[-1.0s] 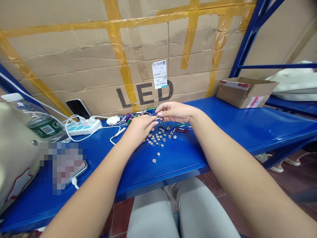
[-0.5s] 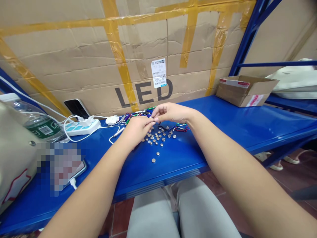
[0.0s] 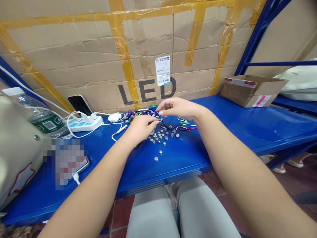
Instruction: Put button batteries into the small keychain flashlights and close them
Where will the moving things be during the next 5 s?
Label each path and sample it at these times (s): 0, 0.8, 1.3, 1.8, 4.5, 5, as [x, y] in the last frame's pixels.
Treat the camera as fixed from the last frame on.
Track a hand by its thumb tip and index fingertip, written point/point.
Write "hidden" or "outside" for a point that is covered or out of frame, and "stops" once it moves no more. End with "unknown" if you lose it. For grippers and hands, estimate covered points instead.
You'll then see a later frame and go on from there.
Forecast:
small keychain flashlight: [158, 118] [155, 119] [153, 119] [154, 113] hidden hidden
left hand: [158, 122]/[159, 128] [157, 115]/[160, 124] [157, 116]/[153, 124] unknown

